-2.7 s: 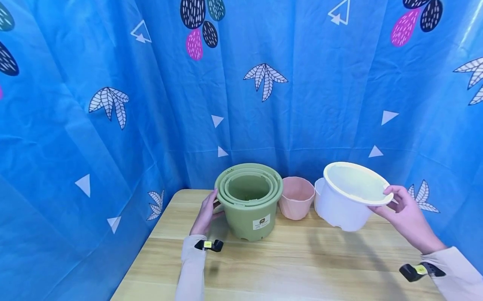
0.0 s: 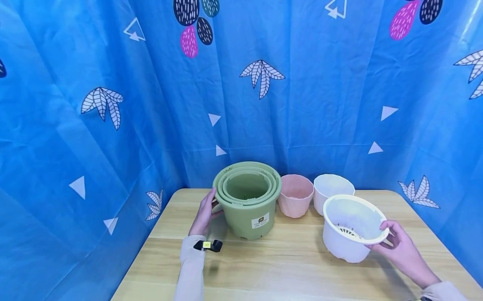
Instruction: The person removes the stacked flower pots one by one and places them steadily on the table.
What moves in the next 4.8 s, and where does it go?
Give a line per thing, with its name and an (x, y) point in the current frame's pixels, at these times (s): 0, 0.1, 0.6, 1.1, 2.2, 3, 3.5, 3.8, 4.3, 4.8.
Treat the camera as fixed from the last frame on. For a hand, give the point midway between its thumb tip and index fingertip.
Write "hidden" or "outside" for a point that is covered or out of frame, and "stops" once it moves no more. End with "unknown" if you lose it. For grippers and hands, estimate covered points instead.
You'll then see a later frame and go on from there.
right hand: (373, 238) (373, 238) (372, 238) (370, 238) (369, 193) (322, 177) (298, 183) (288, 186) (277, 189) (269, 192)

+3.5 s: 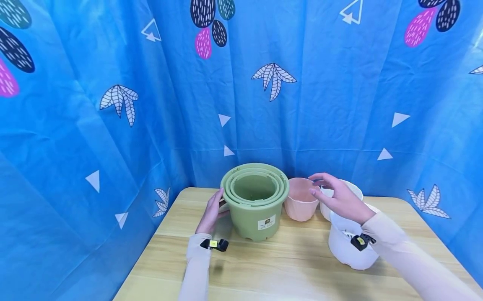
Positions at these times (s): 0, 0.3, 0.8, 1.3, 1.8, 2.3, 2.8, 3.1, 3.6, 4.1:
right hand: (307, 186) (297, 189) (285, 191) (277, 194) (271, 196) (269, 198) (263, 202) stops

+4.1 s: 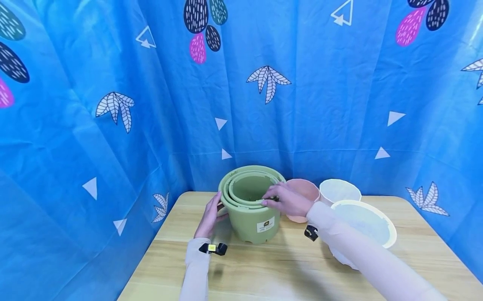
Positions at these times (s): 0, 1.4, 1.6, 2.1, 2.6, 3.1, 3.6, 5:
small green flower pot: (252, 189) (252, 186) (251, 186) (249, 185) (250, 185) (247, 185) (247, 184) (251, 179)
right hand: (259, 204) (261, 190) (260, 187) (262, 187) (259, 186) (253, 186) (254, 184) (262, 176)

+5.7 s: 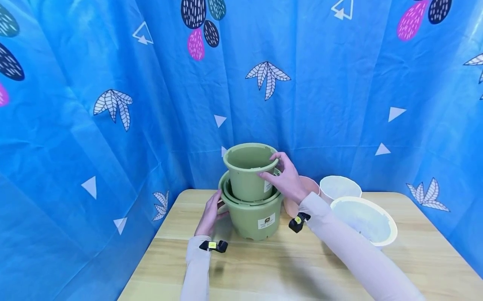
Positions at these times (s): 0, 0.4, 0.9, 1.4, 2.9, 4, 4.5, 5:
small green flower pot: (251, 171) (253, 169) (256, 166) (259, 164) (283, 164) (308, 182) (314, 189) (312, 206)
right hand: (263, 167) (265, 164) (270, 159) (274, 156) (302, 159) (329, 181) (336, 191) (333, 211)

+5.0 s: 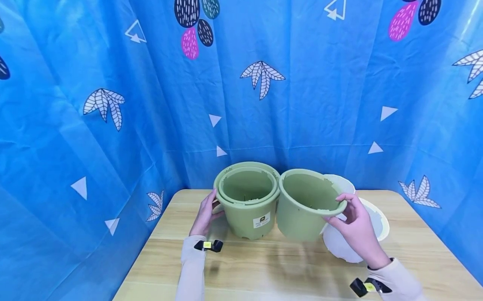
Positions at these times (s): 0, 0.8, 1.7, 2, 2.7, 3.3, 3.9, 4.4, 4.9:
small green flower pot: (308, 205) (303, 224) (300, 226) (298, 234) (297, 231) stops
right hand: (329, 209) (322, 230) (313, 244) (312, 245) (308, 245) (309, 243) (309, 243) (306, 242) (302, 234)

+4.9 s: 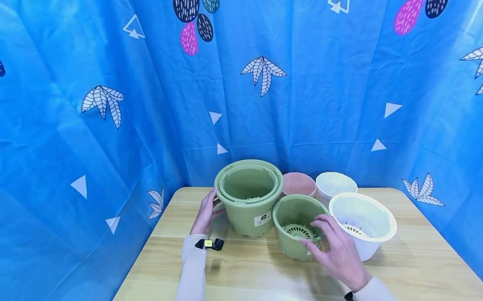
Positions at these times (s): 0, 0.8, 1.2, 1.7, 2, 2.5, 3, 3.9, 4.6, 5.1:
right hand: (304, 233) (290, 216) (286, 191) (269, 187) (267, 186) (266, 186) (265, 188) (251, 203) (247, 201) (243, 196)

